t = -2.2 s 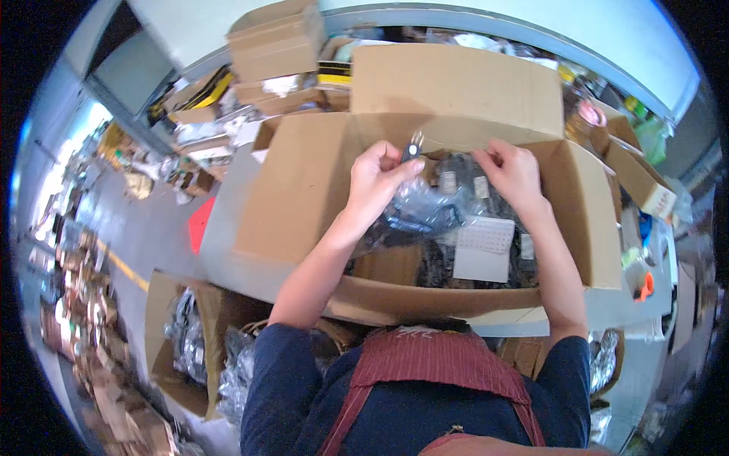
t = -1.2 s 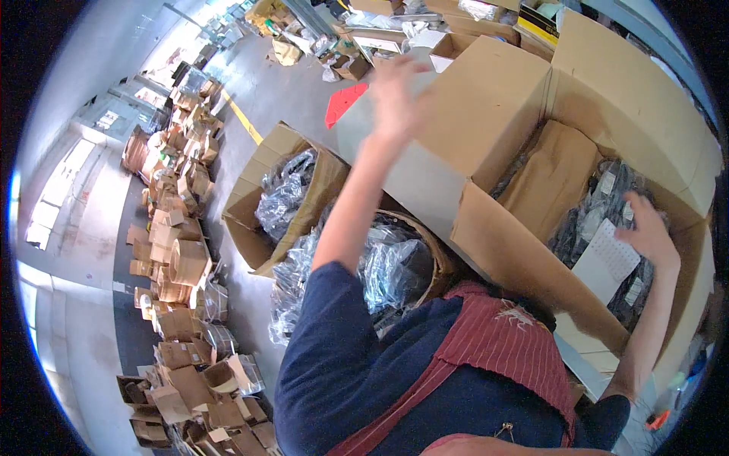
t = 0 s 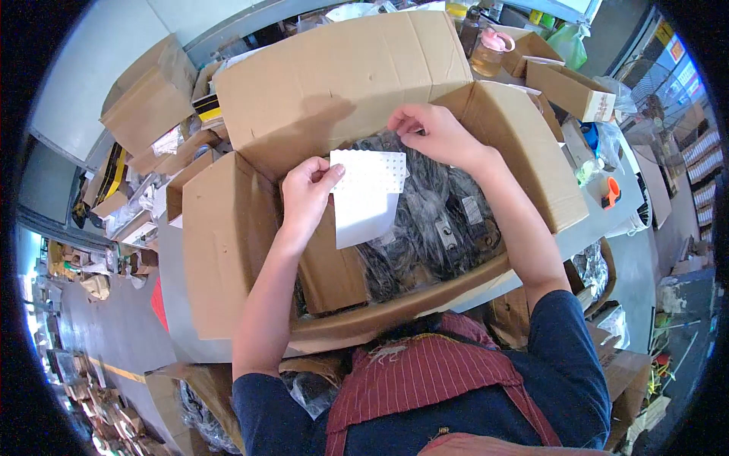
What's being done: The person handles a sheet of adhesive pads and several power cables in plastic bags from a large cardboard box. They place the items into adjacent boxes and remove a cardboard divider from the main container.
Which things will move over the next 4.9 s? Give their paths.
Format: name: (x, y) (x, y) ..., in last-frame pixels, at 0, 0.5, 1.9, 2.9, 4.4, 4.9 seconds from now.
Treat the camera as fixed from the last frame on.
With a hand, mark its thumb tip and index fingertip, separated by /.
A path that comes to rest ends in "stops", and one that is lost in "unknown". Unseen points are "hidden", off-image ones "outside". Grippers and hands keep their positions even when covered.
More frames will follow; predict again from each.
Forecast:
white sticker sheet: (367, 196) (366, 192) (353, 187) (345, 192) (354, 196) (376, 204)
left hand: (342, 168)/(339, 176) (337, 165)/(336, 171) (316, 153)/(322, 160) (328, 158)/(331, 152) (331, 162)/(333, 159) (348, 169)/(354, 165)
right hand: (405, 140)/(394, 129) (406, 147)/(403, 138) (396, 145)/(396, 144) (384, 147)/(377, 136) (390, 138)/(383, 119) (386, 155)/(368, 127)

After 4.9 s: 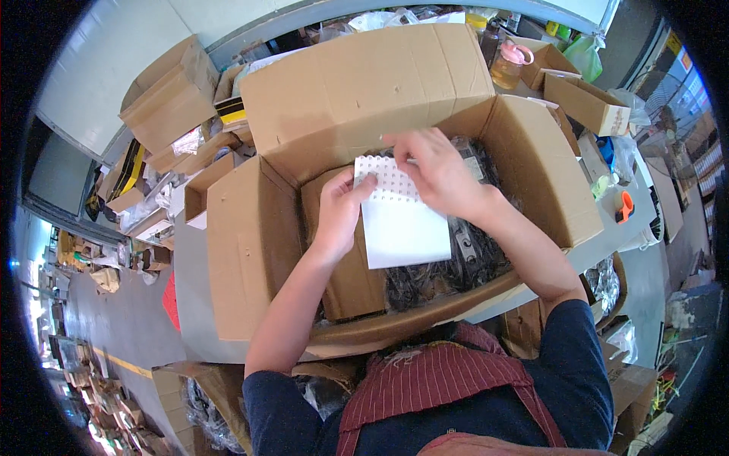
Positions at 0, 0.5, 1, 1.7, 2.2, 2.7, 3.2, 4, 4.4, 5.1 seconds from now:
white sticker sheet: (401, 213) (474, 187) (492, 175) stops
bagged black power cable: (406, 279) (406, 279) (426, 254) (469, 256) (523, 236) (498, 268) (400, 329) (310, 310) (306, 314) (317, 304)
left hand: (375, 178)/(380, 173) (376, 198)/(365, 187) (404, 203)/(381, 200) (398, 242)/(389, 238) (408, 234)/(397, 204) (411, 237)/(411, 223) (397, 218)/(412, 220) (390, 200)/(389, 205) (389, 200)/(388, 204) (394, 207)/(392, 206)
right hand: (413, 165)/(397, 137) (470, 145)/(447, 93) (437, 131)/(432, 75) (435, 117)/(452, 62) (421, 128)/(443, 66) (406, 174)/(402, 100) (418, 207)/(374, 118) (403, 182)/(391, 148) (402, 180)/(393, 149) (411, 176)/(409, 148)

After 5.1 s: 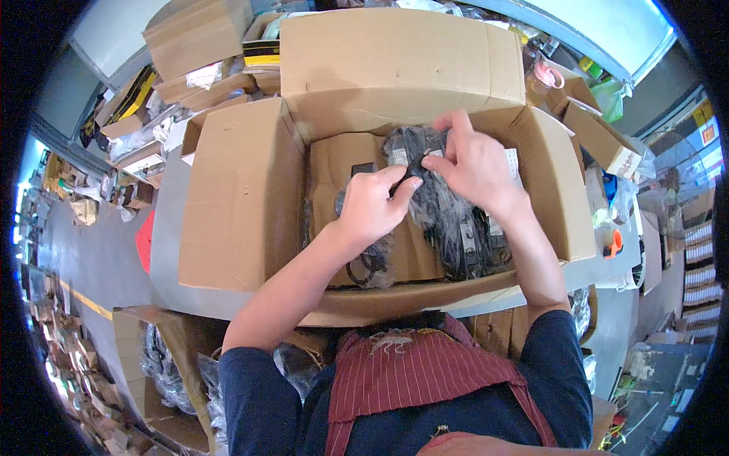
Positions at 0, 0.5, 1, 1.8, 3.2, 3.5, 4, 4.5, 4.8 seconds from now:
bagged black power cable: (369, 242) (391, 232) (417, 236) (95, 320) hidden hidden hidden hidden hidden
bagged black power cable: (431, 207) (431, 207) (431, 207) (431, 207) (382, 151) (434, 198) (434, 205) (401, 221) (388, 213)
left hand: (414, 181)/(411, 180) (412, 173)/(412, 164) (405, 200)/(407, 193) unknown
right hand: (439, 154)/(445, 127) (431, 149)/(429, 107) (426, 154)/(429, 102) (484, 108)/(480, 76) (465, 100)/(469, 76) (455, 105)/(460, 77) (425, 146)/(435, 95) (450, 123)/(459, 104) (435, 146)/(439, 141)

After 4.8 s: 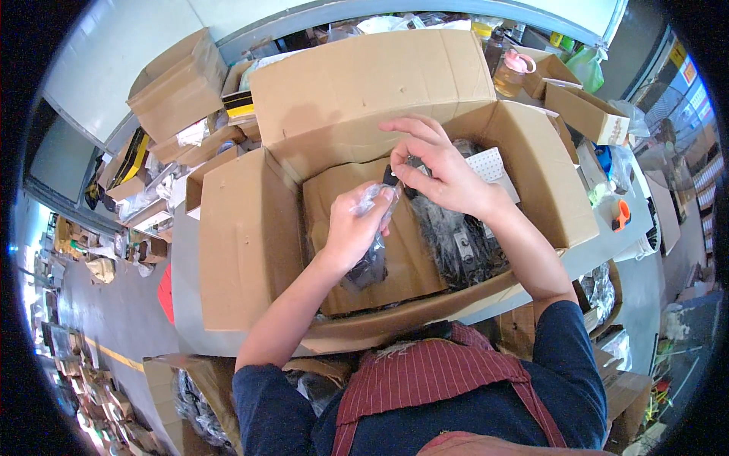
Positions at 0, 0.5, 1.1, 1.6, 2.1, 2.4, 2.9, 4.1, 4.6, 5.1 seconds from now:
white sticker sheet: (491, 174) (491, 174) (491, 174) (491, 174) (491, 174) (491, 174) (491, 174) (478, 191) (462, 176) (460, 174)
bagged black power cable: (367, 242) (352, 241) (354, 244) (355, 249) (174, 338) (162, 418) hidden hidden hidden hidden
bagged black power cable: (444, 231) (444, 231) (444, 231) (444, 231) (444, 231) (444, 231) (444, 231) (444, 231) (444, 231) (443, 206)
left hand: (390, 193)/(398, 196) (393, 197)/(390, 198) (395, 209)/(391, 204) (394, 205)/(393, 199) (104, 311)/(107, 283) (124, 405)/(118, 404) (287, 225)/(282, 201) (398, 198)/(402, 193) (401, 205)/(398, 199) (409, 184)/(399, 179)
right hand: (403, 168)/(406, 163) (401, 173)/(404, 166) (410, 175)/(414, 167) (400, 183)/(399, 176) (431, 131)/(426, 134) (420, 162)/(416, 157) (443, 128)/(442, 123) (467, 161)/(465, 156) (455, 147)/(452, 146) (451, 127)/(451, 126)

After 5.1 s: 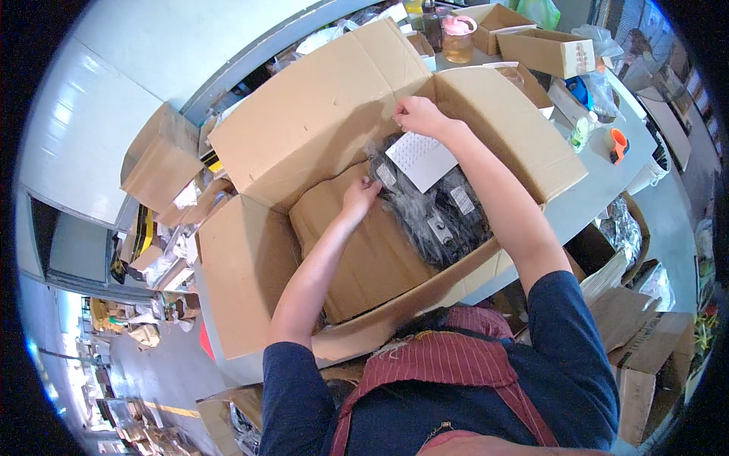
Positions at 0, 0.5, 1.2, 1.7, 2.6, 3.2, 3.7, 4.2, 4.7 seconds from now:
bagged black power cable: (401, 199) (394, 186) (328, 241) (321, 240) (302, 248) (272, 271) (280, 272) (279, 270) (171, 347)
left hand: (380, 185)/(372, 183) (376, 176)/(363, 172) (312, 252)/(297, 241) (359, 225)/(358, 206) (337, 202)/(333, 204) (353, 207)/(342, 213) (353, 209)/(343, 212) (349, 208)/(342, 210) (187, 256)/(193, 251)
right hand: (396, 118)/(398, 117) (391, 111)/(393, 97) (373, 110)/(375, 87) (381, 136)/(366, 106) (343, 175)/(327, 147) (348, 188)/(330, 166) (350, 190)/(334, 172) (345, 185)/(331, 154) (366, 118)/(357, 96)

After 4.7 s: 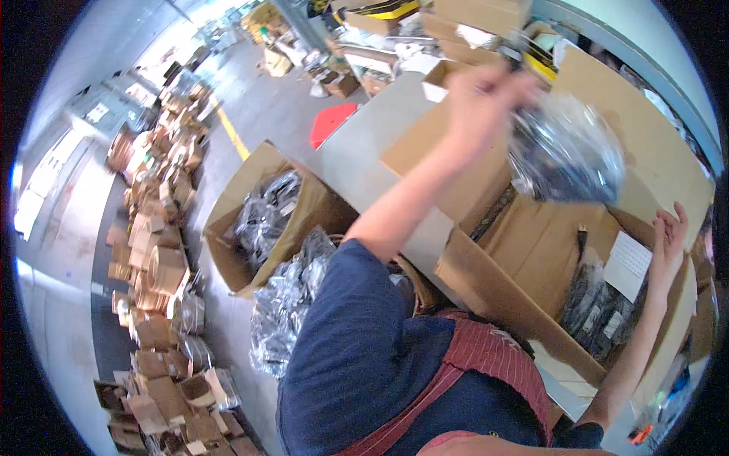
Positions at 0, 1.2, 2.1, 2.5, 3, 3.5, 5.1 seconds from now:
bagged black power cable: (585, 299) (585, 299) (608, 280) (586, 278) (579, 273) stops
left hand: (522, 86)/(523, 90) (576, 251)/(582, 232) (616, 209)/(609, 213) (613, 216)/(610, 228) (613, 222)/(610, 234) (614, 222)/(610, 236) (612, 232)/(607, 242)
right hand: (662, 221)/(673, 204) (660, 224)/(678, 203) (658, 217)/(682, 198) (635, 221)/(650, 195) (634, 221)/(635, 219) (632, 221)/(630, 222) (626, 229)/(633, 238)

